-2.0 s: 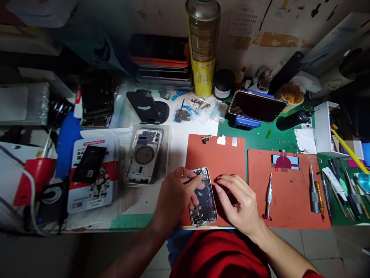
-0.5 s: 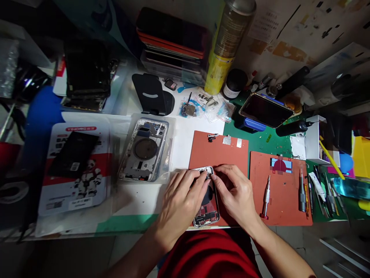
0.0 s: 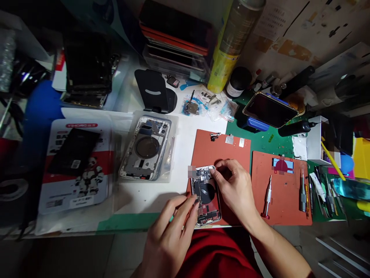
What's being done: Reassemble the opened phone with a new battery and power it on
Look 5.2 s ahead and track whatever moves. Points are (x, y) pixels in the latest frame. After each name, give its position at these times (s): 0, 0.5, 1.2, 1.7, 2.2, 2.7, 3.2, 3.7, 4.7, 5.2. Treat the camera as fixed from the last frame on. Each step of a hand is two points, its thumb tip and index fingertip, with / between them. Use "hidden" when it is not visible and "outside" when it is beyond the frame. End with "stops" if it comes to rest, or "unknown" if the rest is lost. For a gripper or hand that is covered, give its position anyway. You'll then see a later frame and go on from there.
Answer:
opened phone with exposed internals: (206, 195) (205, 196) (204, 194) (203, 207) (200, 219) (201, 222) (200, 222) (200, 221) (199, 224) (202, 222)
left hand: (192, 209)/(200, 200) (189, 220)/(186, 195) (185, 218)/(182, 191) (181, 214)/(179, 189) unknown
right hand: (214, 168)/(215, 170) (216, 167)/(215, 167) (214, 192)/(216, 179) (216, 197)/(219, 185) (205, 213)/(208, 212) (209, 214)/(202, 207) (213, 214)/(205, 210) stops

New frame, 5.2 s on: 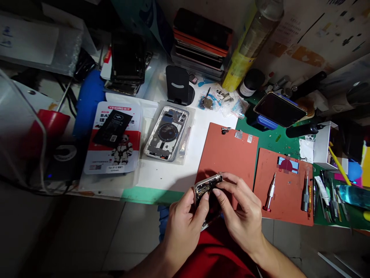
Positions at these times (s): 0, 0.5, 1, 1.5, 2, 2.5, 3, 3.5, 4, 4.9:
opened phone with exposed internals: (209, 200) (209, 202) (210, 207) (211, 210) (211, 209) (212, 210) (212, 208) stops
left hand: (206, 194)/(210, 193) (208, 197)/(211, 202) (210, 198)/(212, 204) (213, 197)/(215, 200) (214, 196)/(217, 198) (216, 194)/(219, 193) (216, 194)/(217, 197) (215, 192)/(218, 192) stops

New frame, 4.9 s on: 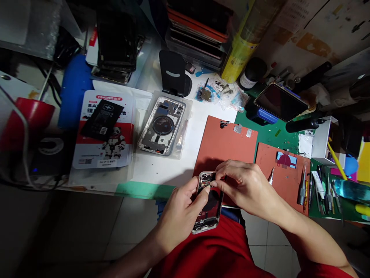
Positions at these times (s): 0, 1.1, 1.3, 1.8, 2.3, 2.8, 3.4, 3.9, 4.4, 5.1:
opened phone with exposed internals: (208, 202) (203, 195) (203, 195) (203, 196) (202, 195) (206, 195) (213, 191) (213, 176) (219, 175) (218, 176)
left hand: (211, 186)/(215, 187) (204, 178)/(207, 170) (203, 178)/(207, 170) (204, 178)/(208, 170) (206, 179)/(209, 170) (213, 184)/(214, 174) (223, 177)/(222, 169) (220, 160)/(217, 158) (210, 169)/(208, 155) (209, 177)/(220, 171)
right hand: (217, 180)/(216, 185) (215, 203)/(209, 199) (215, 202)/(210, 198) (216, 203)/(210, 199) (221, 193)/(215, 186) (225, 176)/(219, 175) (233, 172)/(227, 169) (212, 202)/(238, 177) (219, 191)/(235, 174) (228, 183)/(234, 173)

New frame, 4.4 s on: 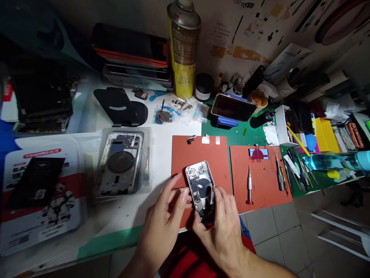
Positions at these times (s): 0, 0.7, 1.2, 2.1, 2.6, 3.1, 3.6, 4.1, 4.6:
small silver metal cover plate: (206, 140) (206, 140) (204, 139) (205, 145) (207, 184) (208, 185) (203, 170) stops
left hand: (185, 191)/(182, 176) (187, 200)/(196, 190) (184, 198)/(190, 193) (184, 197)/(190, 191) (199, 188)/(202, 179) (194, 196)/(208, 190) (196, 181)/(206, 174) stops
right hand: (203, 210)/(212, 187) (207, 199)/(211, 186) (211, 141)/(208, 140) (209, 141)/(209, 144) (208, 176)/(206, 183) (211, 176)/(207, 183) (214, 172)/(211, 176) stops

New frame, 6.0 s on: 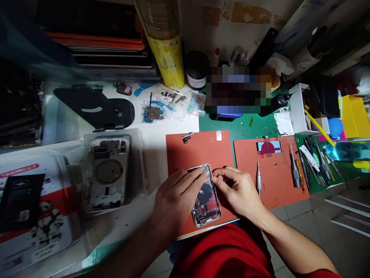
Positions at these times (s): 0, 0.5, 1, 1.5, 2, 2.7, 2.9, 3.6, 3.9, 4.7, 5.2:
left hand: (200, 180)/(208, 175) (200, 179)/(207, 177) (201, 180)/(207, 177) (198, 184)/(206, 175) (198, 184)/(206, 174) (198, 187)/(206, 175) (199, 187)/(206, 176) (200, 186)/(207, 175) (201, 187)/(207, 175) (200, 189)/(211, 175) (198, 189)/(209, 175)
right hand: (213, 177)/(211, 182) (213, 177)/(211, 181) (214, 177)/(211, 180) (213, 178)/(211, 181) (214, 177)/(211, 180) (209, 169)/(213, 178) (209, 170)/(213, 178) (212, 170)/(210, 176) (213, 174)/(209, 175) (279, 196)/(274, 196) (296, 174)/(293, 175)

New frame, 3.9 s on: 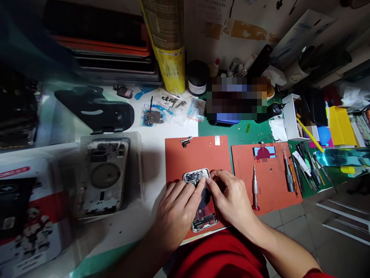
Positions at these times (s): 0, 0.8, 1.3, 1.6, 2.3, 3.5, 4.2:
gray precision screwdriver: (288, 174) (288, 174) (288, 170) (332, 195) (243, 155) (236, 185) (238, 186)
right hand: (211, 179)/(207, 179) (274, 201)/(270, 201) (290, 179)/(287, 180) (328, 194)/(331, 190) (237, 156)/(254, 147) (233, 182)/(245, 172) (233, 184)/(245, 174)

